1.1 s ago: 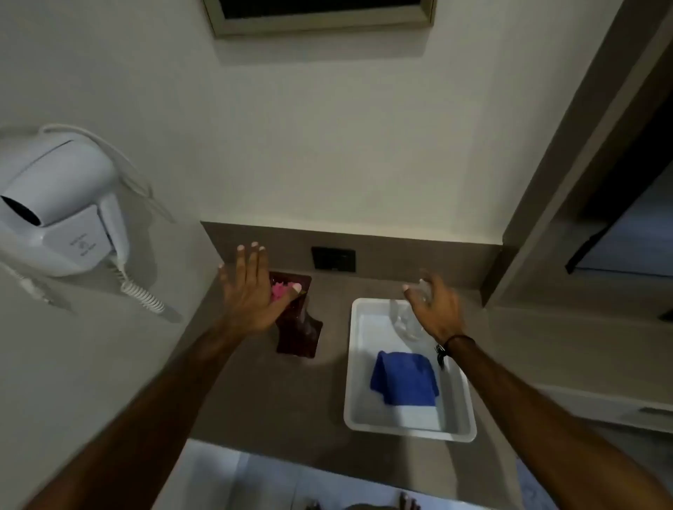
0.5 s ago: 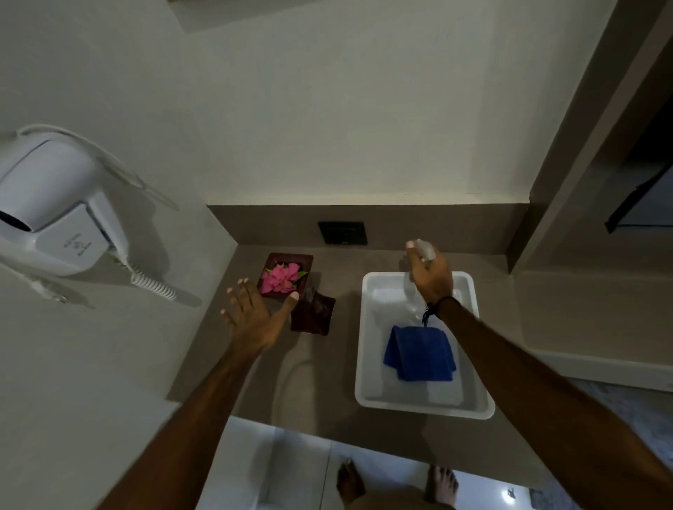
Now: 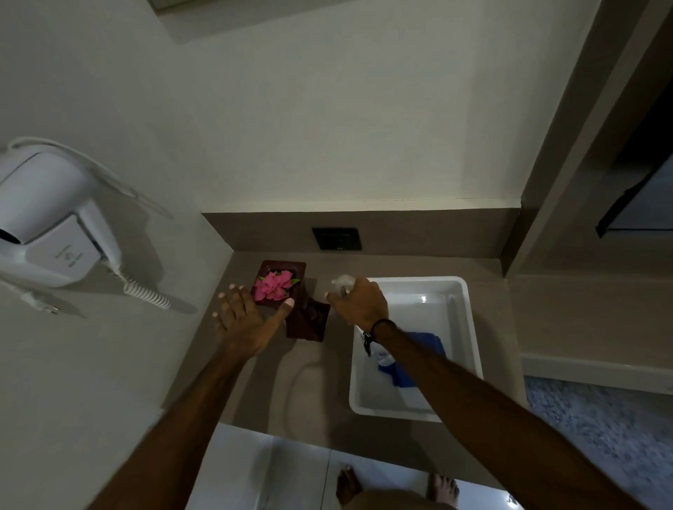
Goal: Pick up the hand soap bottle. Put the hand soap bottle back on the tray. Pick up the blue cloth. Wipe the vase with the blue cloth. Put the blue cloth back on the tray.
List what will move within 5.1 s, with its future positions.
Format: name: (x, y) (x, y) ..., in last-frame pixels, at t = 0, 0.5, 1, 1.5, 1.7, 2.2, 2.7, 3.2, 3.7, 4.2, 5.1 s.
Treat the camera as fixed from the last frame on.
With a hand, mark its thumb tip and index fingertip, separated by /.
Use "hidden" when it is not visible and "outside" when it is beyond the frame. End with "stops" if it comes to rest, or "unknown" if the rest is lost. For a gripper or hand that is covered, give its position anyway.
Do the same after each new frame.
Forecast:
clear hand soap bottle: (363, 321) (417, 296) (435, 294) stops
blue cloth: (413, 359) (413, 359) (413, 359) (399, 362) (401, 345) (311, 301) (329, 306) (309, 301) (312, 317) (311, 314) (353, 306)
left hand: (288, 300)/(241, 288) (290, 300)/(241, 289) (290, 302)/(242, 288) (290, 300)/(242, 289) (291, 301)/(242, 287) (289, 301)/(243, 286) (290, 299)/(247, 285) (290, 299)/(246, 284) (289, 300)/(245, 285) (290, 299)/(245, 284) (317, 289)/(286, 260)
right hand: (327, 291)/(342, 294) (401, 266)/(405, 278) (413, 291)/(440, 275) (394, 366)/(422, 352) (391, 344)/(409, 343) (311, 305)/(319, 290) (320, 324)/(321, 316) (313, 312)/(313, 305) (319, 316)/(316, 319) (316, 318)/(315, 316) (364, 302)/(361, 292)

